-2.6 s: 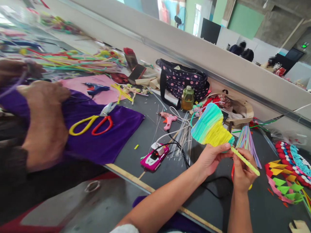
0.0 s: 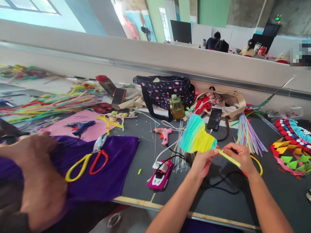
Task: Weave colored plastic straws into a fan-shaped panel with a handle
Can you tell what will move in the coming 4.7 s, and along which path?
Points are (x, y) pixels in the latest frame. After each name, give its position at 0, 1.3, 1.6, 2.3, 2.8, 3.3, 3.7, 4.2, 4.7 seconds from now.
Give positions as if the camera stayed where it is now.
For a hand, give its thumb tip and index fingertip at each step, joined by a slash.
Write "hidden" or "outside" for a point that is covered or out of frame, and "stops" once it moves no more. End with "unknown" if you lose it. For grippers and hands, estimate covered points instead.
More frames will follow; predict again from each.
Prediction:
blue, green and yellow woven fan with handle: (198, 137) (192, 136) (195, 136) (185, 140) (189, 136) (193, 135) (194, 136) (185, 139) (188, 136)
left hand: (219, 151)/(215, 146) (216, 150)/(212, 145) (216, 152)/(213, 147) (212, 143)/(208, 138) (214, 145)/(209, 141) (214, 151)/(212, 145) (214, 147)/(212, 144) (212, 143)/(208, 139) (213, 144)/(210, 141)
right hand: (224, 150)/(222, 154) (224, 150)/(222, 154) (222, 151)/(221, 154) (218, 149)/(215, 149) (222, 149)/(219, 152) (222, 151)/(220, 155) (220, 150)/(218, 152) (218, 150)/(216, 149) (221, 151)/(218, 151)

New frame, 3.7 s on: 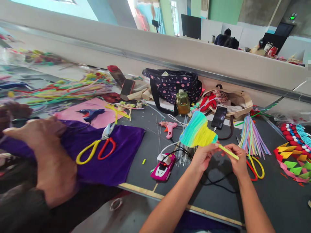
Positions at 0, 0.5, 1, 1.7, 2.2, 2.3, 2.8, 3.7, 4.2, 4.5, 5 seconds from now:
blue, green and yellow woven fan with handle: (199, 132) (190, 135) (193, 132) (201, 129) (215, 121) (221, 118) (228, 120) (218, 123) (208, 123) (201, 124) (199, 124)
left hand: (219, 145)/(216, 142) (217, 141)/(213, 136) (218, 142)/(215, 138) (220, 148)/(218, 141) (224, 143)/(224, 139) (223, 137)/(226, 139) (228, 138)/(228, 132) (229, 145)/(227, 144) (228, 142)/(227, 142) (227, 140)/(224, 139) (223, 140)/(221, 139)
right hand: (224, 149)/(222, 150) (222, 148)/(220, 147) (225, 149)/(222, 149) (225, 152)/(224, 156) (224, 152)/(222, 151) (224, 150)/(222, 149) (224, 148)/(223, 147) (231, 151)/(230, 152) (231, 151)/(230, 151) (228, 149)/(227, 148) (226, 150)/(225, 150)

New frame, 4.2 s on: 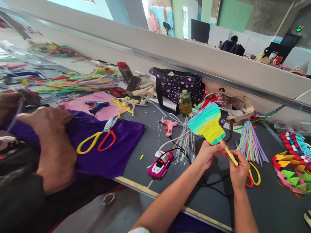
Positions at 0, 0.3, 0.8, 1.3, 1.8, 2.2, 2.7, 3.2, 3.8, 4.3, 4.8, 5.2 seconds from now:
blue, green and yellow woven fan with handle: (208, 125) (201, 125) (199, 125) (206, 125) (198, 125) (192, 125) (201, 123) (201, 125) (189, 126) (197, 125) (198, 125) (189, 127)
left hand: (227, 145)/(225, 145) (226, 143)/(223, 142) (222, 143)/(220, 142) (221, 149)/(220, 147) (222, 143)/(220, 142) (221, 141)/(219, 140) (221, 144)/(219, 143) (220, 145)/(218, 144) (218, 140)/(215, 139) (218, 145)/(216, 144) (218, 145)/(216, 144) (217, 140)/(214, 139)
right hand: (229, 154)/(228, 154) (226, 153)/(225, 151) (224, 153)/(222, 154) (227, 154)/(225, 157) (223, 152)/(222, 151) (222, 150)/(221, 149) (227, 152)/(223, 152) (224, 150)/(223, 153) (220, 150)/(219, 150) (225, 152)/(221, 153) (223, 152)/(221, 154) (220, 149)/(219, 147)

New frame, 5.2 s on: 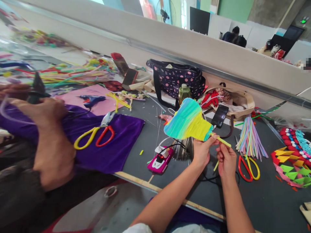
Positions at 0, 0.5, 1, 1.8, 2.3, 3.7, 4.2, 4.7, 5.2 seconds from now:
blue, green and yellow woven fan with handle: (190, 123) (191, 122) (201, 119) (192, 121) (194, 120) (227, 116) (232, 116) (231, 112) (221, 102)
left hand: (218, 136)/(215, 135) (217, 138)/(215, 137) (218, 143)/(216, 141) (217, 138)/(215, 137) (217, 140)/(215, 139) (227, 139)/(225, 136) (231, 131)/(227, 133) (230, 131)/(227, 129) (226, 125)/(224, 124)
right hand: (221, 145)/(220, 143) (222, 148)/(219, 147) (224, 149)/(220, 151) (224, 145)/(221, 146) (226, 151)/(221, 151) (224, 142)/(222, 145) (226, 143)/(223, 144) (223, 138)/(221, 139) (226, 135)/(223, 136)

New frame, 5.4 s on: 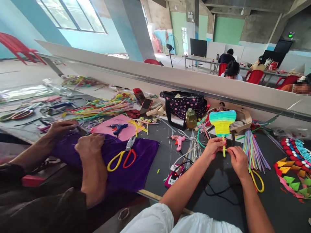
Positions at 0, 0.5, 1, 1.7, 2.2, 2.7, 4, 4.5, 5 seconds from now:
blue, green and yellow woven fan with handle: (223, 122) (215, 116) (208, 116) (211, 116) (217, 118) (214, 117) (218, 118) (215, 119) (209, 120)
left hand: (227, 142)/(226, 141) (223, 137)/(221, 136) (219, 134)/(218, 133) (221, 137)/(220, 136) (224, 140)/(223, 138) (226, 137)/(225, 136) (226, 140)/(224, 138) (225, 141)/(224, 139) (224, 138)/(222, 137)
right hand: (230, 151)/(227, 152) (235, 148)/(233, 150) (251, 154)/(249, 155) (222, 146)/(219, 147) (226, 147)/(224, 150) (227, 145)/(225, 146) (225, 148)/(223, 150) (225, 148)/(225, 149) (224, 148)/(223, 147)

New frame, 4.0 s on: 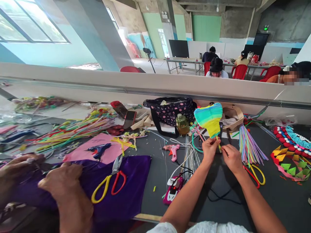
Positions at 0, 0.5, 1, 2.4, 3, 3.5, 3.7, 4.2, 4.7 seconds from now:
blue, green and yellow woven fan with handle: (209, 119) (207, 122) (201, 123) (207, 123) (197, 124) (201, 121) (201, 120) (205, 121) (199, 125)

